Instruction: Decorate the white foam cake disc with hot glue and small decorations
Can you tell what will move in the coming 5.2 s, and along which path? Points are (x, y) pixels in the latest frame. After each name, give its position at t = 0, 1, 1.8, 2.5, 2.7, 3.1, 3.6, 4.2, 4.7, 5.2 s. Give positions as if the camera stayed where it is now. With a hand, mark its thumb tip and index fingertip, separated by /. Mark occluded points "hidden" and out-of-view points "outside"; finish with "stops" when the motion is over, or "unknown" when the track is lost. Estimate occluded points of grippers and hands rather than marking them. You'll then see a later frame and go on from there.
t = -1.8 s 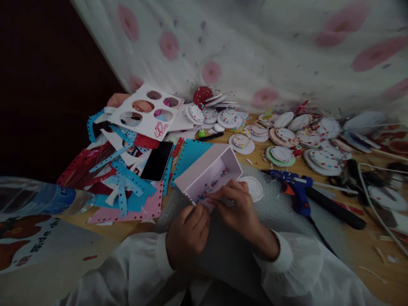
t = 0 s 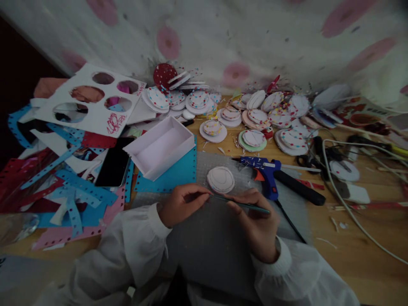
teal tweezers: (242, 205) (244, 201) (244, 219) (244, 240) (244, 245) (212, 205) (209, 222) (211, 227) (211, 225) (170, 219)
tiny blue decoration: hidden hidden hidden (223, 207) (221, 205) (217, 201) (213, 196) (216, 201) stops
left hand: (208, 196)/(212, 196) (210, 196)/(212, 195) (189, 186)/(190, 186) (242, 232)/(239, 252) (236, 224)/(233, 243) (215, 197)/(213, 212) (215, 209)/(213, 224) (217, 213)/(215, 227) (217, 211)/(214, 226) (188, 193)/(176, 204)

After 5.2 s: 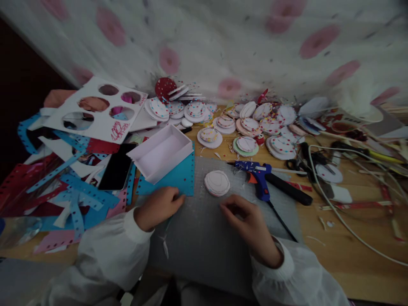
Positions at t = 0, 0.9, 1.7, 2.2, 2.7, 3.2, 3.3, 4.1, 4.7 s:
teal tweezers: (170, 219) (200, 215) (204, 205) (203, 207) (196, 210) (191, 207) (191, 208) (195, 211) (195, 211)
blue hot glue gun: (257, 173) (257, 173) (257, 173) (257, 173) (257, 173) (256, 171) (255, 171) (252, 189) (251, 189)
tiny blue decoration: (213, 198) (217, 196) (217, 195) (216, 196) (209, 188) (202, 182) (202, 181) (207, 187) (207, 187)
left hand: (187, 195)/(175, 205) (211, 199)/(209, 211) (208, 204)/(202, 215) (207, 204)/(199, 218) (205, 198)/(204, 209) (201, 189)/(202, 201) (202, 189)/(201, 201) (205, 195)/(205, 207) (206, 195)/(205, 207)
right hand: (221, 206)/(221, 210) (220, 199)/(218, 202) (221, 197)/(219, 201) (219, 198)/(218, 201) (250, 188)/(253, 187) (246, 181)/(264, 179) (247, 181)/(263, 179) (244, 197)/(253, 188) (245, 196)/(253, 188)

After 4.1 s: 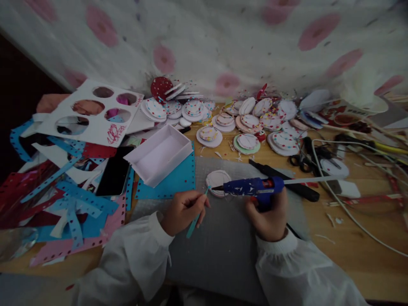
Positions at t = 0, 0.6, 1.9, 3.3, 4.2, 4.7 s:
teal tweezers: (197, 214) (197, 214) (218, 235) (241, 208) (238, 211) (239, 211)
blue hot glue gun: (256, 188) (254, 188) (264, 174) stops
left hand: (207, 197)/(208, 209) (208, 196)/(208, 209) (218, 204)/(206, 221) (214, 212)/(209, 224) (211, 211)/(217, 195) (211, 211)/(217, 195)
right hand: (248, 197)/(258, 188) (249, 196)/(257, 187) (219, 239)/(221, 230) (233, 202)/(239, 206) (230, 206)/(235, 210) (231, 207)/(236, 212)

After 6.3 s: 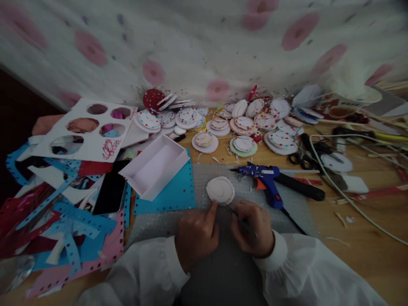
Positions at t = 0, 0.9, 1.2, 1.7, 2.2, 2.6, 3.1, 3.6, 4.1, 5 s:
teal tweezers: (242, 221) (245, 227) (258, 222) (267, 217) (271, 211) (263, 211) (265, 184) (218, 191) (194, 190) (244, 204)
left hand: (210, 221)/(217, 201) (210, 222)/(217, 202) (210, 221)/(216, 201) (209, 220)/(213, 203) (213, 217)/(213, 202) (215, 218)/(215, 203) (210, 217)/(213, 202) (226, 235)/(222, 242) (228, 237)/(224, 244) (211, 202)/(220, 209)
right hand: (234, 217)/(236, 219) (238, 222)/(243, 227) (246, 217)/(255, 222) (260, 210)/(271, 215) (266, 204)/(270, 208) (247, 202)/(256, 203) (243, 186)/(244, 180) (207, 192)/(217, 188) (189, 192)/(193, 190) (229, 203)/(255, 204)

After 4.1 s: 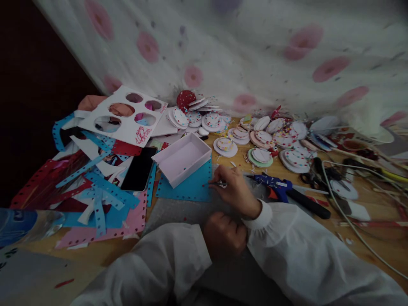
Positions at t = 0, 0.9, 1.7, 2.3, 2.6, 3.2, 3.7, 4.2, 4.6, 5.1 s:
teal tweezers: (218, 184) (265, 201) (267, 201) (246, 213) (234, 214) (235, 219) (235, 225) stops
blue hot glue gun: (276, 186) (276, 186) (276, 186) (276, 186) (276, 186) (279, 185) (277, 190) (271, 193) stops
tiny red decoration: hidden hidden (237, 196) (230, 192) (229, 192) (226, 192) (230, 194) stops
left hand: (242, 230)/(237, 235) (231, 197)/(238, 204) (232, 197)/(237, 208) (237, 199)/(233, 226) (234, 194)/(241, 218) (234, 193)/(236, 218) (241, 199)/(236, 226) stops
right hand: (211, 184)/(218, 183) (251, 199)/(275, 203) (258, 199)/(277, 200) (247, 218)/(255, 230) (256, 234)/(255, 224) (268, 193)/(288, 194) (267, 198)/(275, 191) (265, 200)/(271, 193) stops

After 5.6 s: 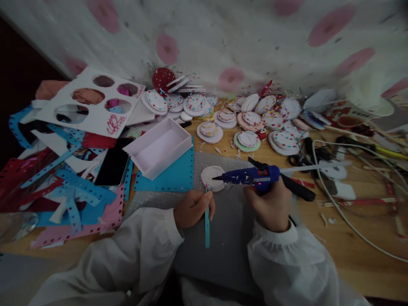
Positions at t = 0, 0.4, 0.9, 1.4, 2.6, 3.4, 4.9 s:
teal tweezers: (207, 219) (209, 220) (217, 223) (242, 215) (236, 206) stops
blue hot glue gun: (254, 178) (268, 168) (264, 171) stops
tiny red decoration: (207, 186) (206, 187) (206, 188) (215, 188) hidden hidden hidden
left hand: (214, 192)/(210, 221) (214, 191)/(212, 219) (215, 191)/(204, 213) (218, 205)/(211, 224) (209, 202)/(214, 190) stops
right hand: (248, 184)/(258, 174) (259, 175)/(278, 173) (212, 218)/(211, 220) (235, 206)/(238, 209) (231, 201)/(229, 201) stops

